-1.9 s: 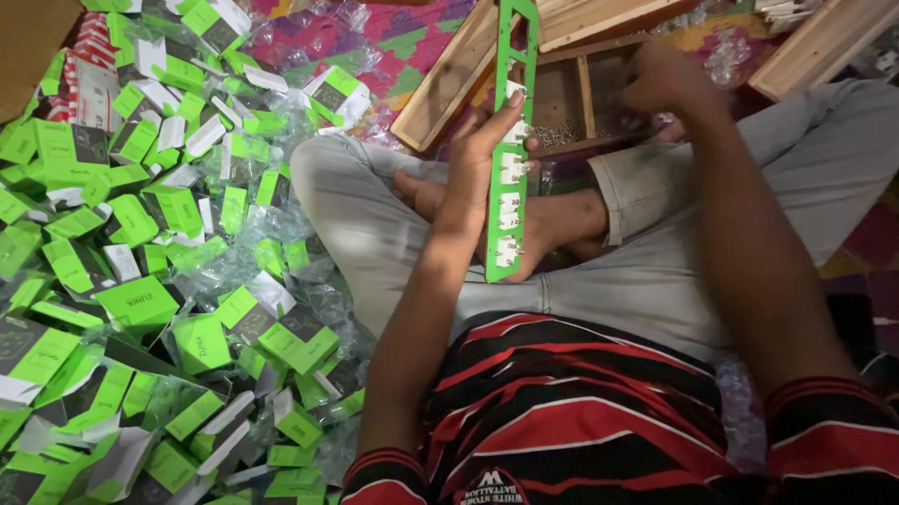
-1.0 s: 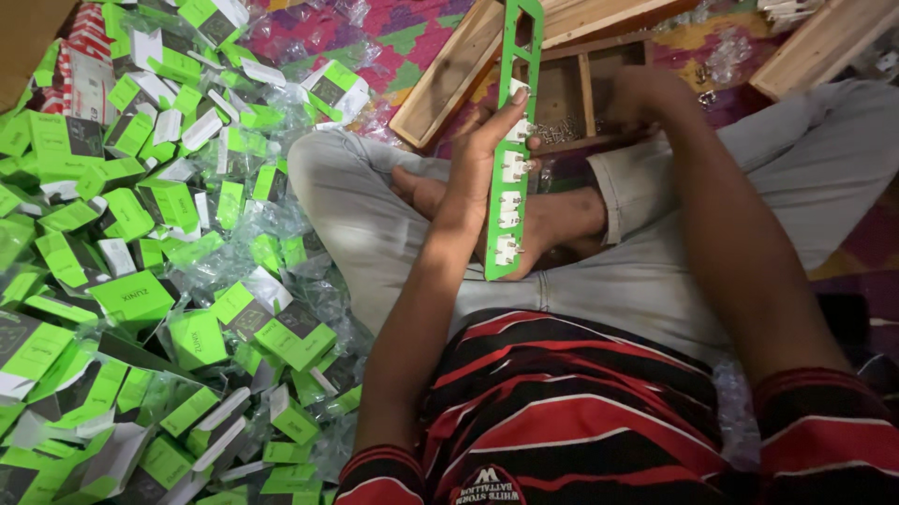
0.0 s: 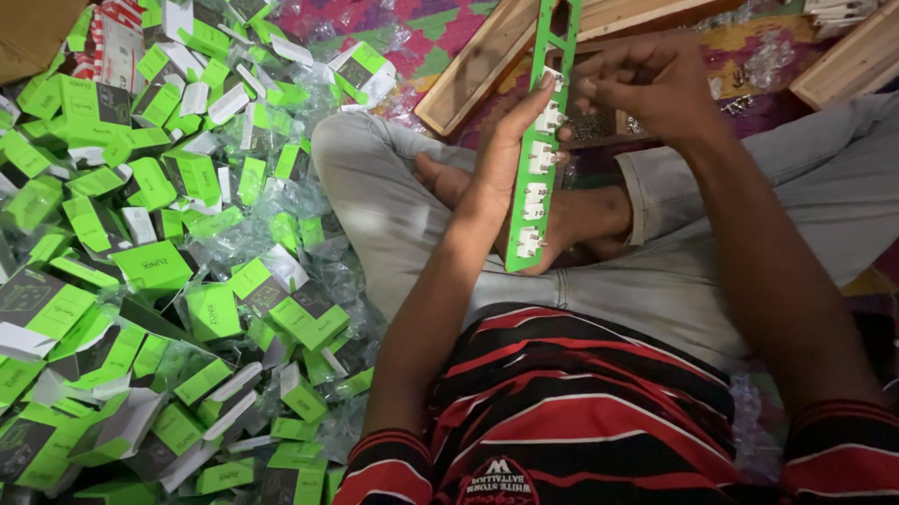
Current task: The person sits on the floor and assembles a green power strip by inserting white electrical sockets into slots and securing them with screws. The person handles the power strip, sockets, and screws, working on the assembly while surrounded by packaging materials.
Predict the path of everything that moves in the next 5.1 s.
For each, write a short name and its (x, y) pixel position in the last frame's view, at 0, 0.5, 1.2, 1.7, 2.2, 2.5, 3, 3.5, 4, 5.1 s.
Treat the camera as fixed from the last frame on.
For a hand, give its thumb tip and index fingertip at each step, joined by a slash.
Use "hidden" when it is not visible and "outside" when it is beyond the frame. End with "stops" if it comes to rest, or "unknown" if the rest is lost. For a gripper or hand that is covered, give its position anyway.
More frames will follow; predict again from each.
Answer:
left hand: (546, 83)/(564, 82) (545, 84)/(562, 85) (543, 87)/(557, 97) (543, 88)/(554, 94) (544, 88)/(554, 95) (545, 89)/(555, 96) (549, 90)/(556, 101) (549, 89)/(550, 105) (550, 89)/(551, 105) (567, 118)/(562, 91)
right hand: (591, 84)/(588, 76) (578, 93)/(570, 78) (573, 95)/(569, 80) (569, 98)/(567, 84) (568, 97)/(570, 83) (567, 98)/(573, 85) (571, 96)/(579, 87) (592, 104)/(591, 101) (594, 105)/(599, 100) (639, 131)/(635, 103)

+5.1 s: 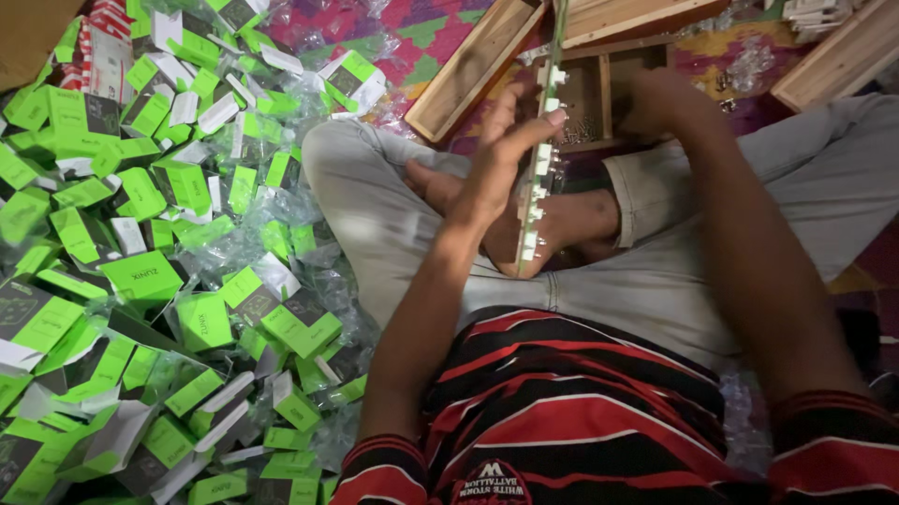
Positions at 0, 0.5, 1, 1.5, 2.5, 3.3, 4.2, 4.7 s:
green power strip faceplate with white sockets: (545, 137) (527, 124) (538, 124) (539, 124) (542, 108) (543, 108) (538, 107) (528, 113)
left hand: (554, 118)/(548, 92) (571, 108)/(506, 80) (584, 119)/(502, 68) (589, 121)/(511, 73) (584, 114)/(516, 67) (583, 118)/(518, 73) (573, 117)/(513, 65) (568, 113)/(536, 63)
right hand: (626, 131)/(621, 104) (624, 124)/(609, 103) (579, 135)/(578, 121) (560, 127)/(550, 109) (610, 40)/(608, 22) (569, 79)/(574, 72) (571, 78)/(564, 66) (621, 33)/(623, 13)

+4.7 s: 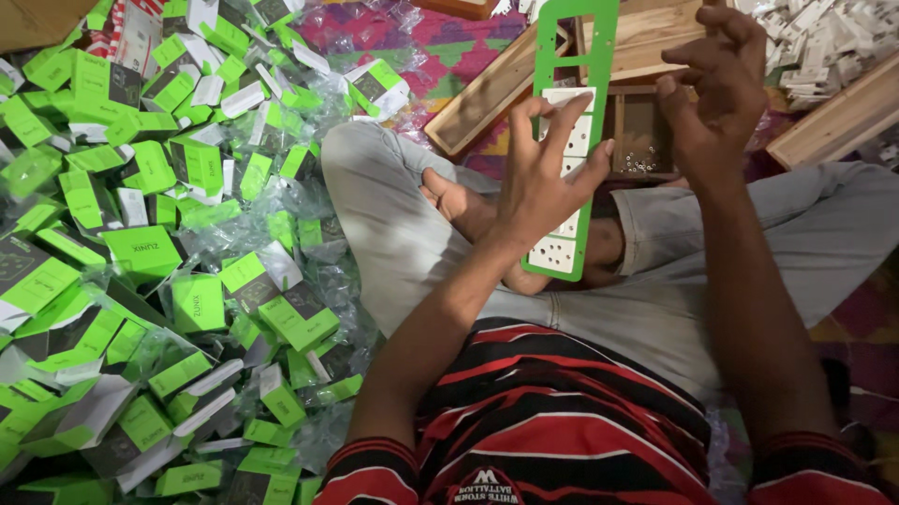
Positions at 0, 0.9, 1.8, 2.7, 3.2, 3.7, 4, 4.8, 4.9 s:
green power strip faceplate with white sockets: (569, 140) (546, 149) (556, 151) (569, 151) (575, 156) (576, 160) (572, 166) stops
left hand: (606, 146)/(586, 95) (533, 115)/(564, 97) (542, 126)/(571, 88) (563, 132)/(582, 96) (574, 143)/(577, 119) (580, 149)/(581, 129) stops
right hand: (663, 80)/(668, 62) (633, 171)/(642, 167) (654, 149)/(664, 136) (671, 104)/(677, 84) (607, 117)/(611, 100) (605, 127)/(612, 109) (605, 137)/(603, 119) stops

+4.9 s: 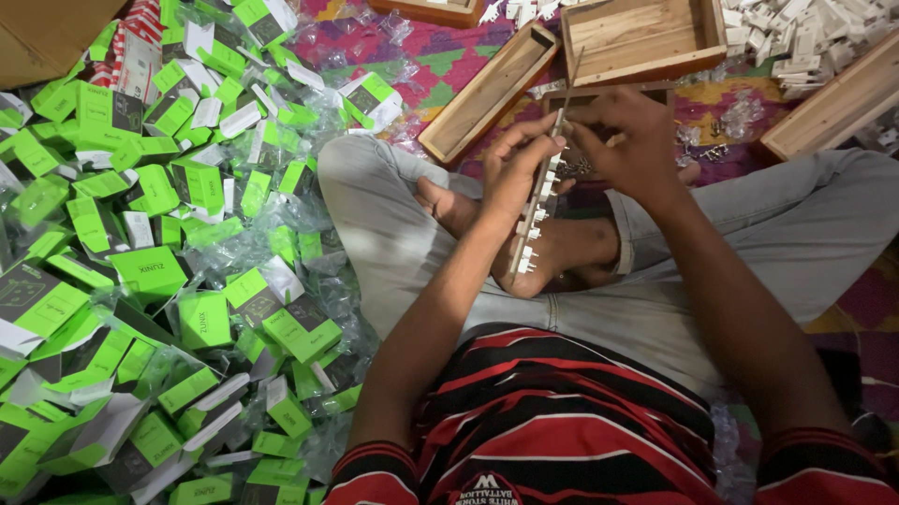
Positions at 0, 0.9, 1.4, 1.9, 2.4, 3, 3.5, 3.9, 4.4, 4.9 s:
green power strip faceplate with white sockets: (548, 159) (548, 168) (549, 170) (550, 169) (552, 170) (550, 172) (551, 170) (547, 172) (539, 194) (540, 196)
left hand: (556, 139)/(559, 118) (561, 143)/(563, 125) (558, 143)/(561, 126) (561, 142)/(562, 133) (565, 144)/(565, 128) (558, 137)/(563, 126) (559, 138)/(562, 125) (554, 137)/(561, 124) (546, 143)/(553, 129) (550, 150)/(554, 136)
right hand: (571, 128)/(573, 111) (576, 129)/(586, 121) (569, 142)/(574, 120) (574, 133)/(573, 120) (575, 134)/(579, 123) (572, 124)/(574, 121) (573, 123)/(574, 121) (574, 123)/(576, 122) (569, 134)/(572, 128) (573, 145)/(583, 141)

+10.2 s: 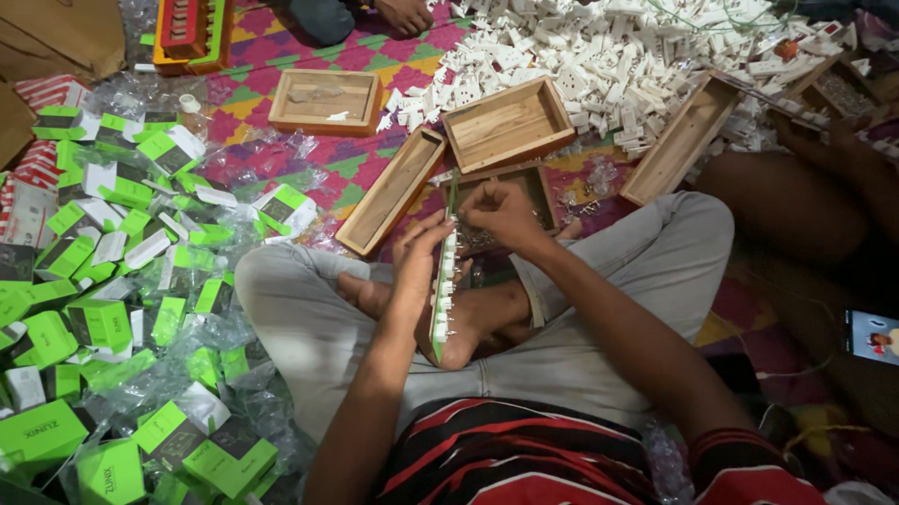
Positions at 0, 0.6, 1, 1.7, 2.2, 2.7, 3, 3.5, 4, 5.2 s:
green power strip faceplate with white sockets: (447, 267) (447, 262) (448, 265) (447, 265) (449, 268) (446, 269) (448, 269) (452, 272) (458, 262) (447, 242)
left hand: (447, 222)/(450, 211) (447, 223)/(450, 210) (448, 224)/(450, 211) (447, 223)/(449, 212) (450, 223)/(451, 211) (448, 221)/(451, 210) (453, 220)/(454, 209) (456, 218)/(459, 203) (463, 218)/(468, 203) (473, 238)/(460, 209)
right hand: (466, 214)/(466, 209) (459, 215)/(457, 213) (459, 218)/(457, 215) (458, 215)/(464, 210) (461, 216)/(464, 209) (461, 217)/(456, 197) (463, 240)/(465, 217) (478, 231)/(477, 214) (481, 222)/(475, 205) (512, 227)/(517, 214)

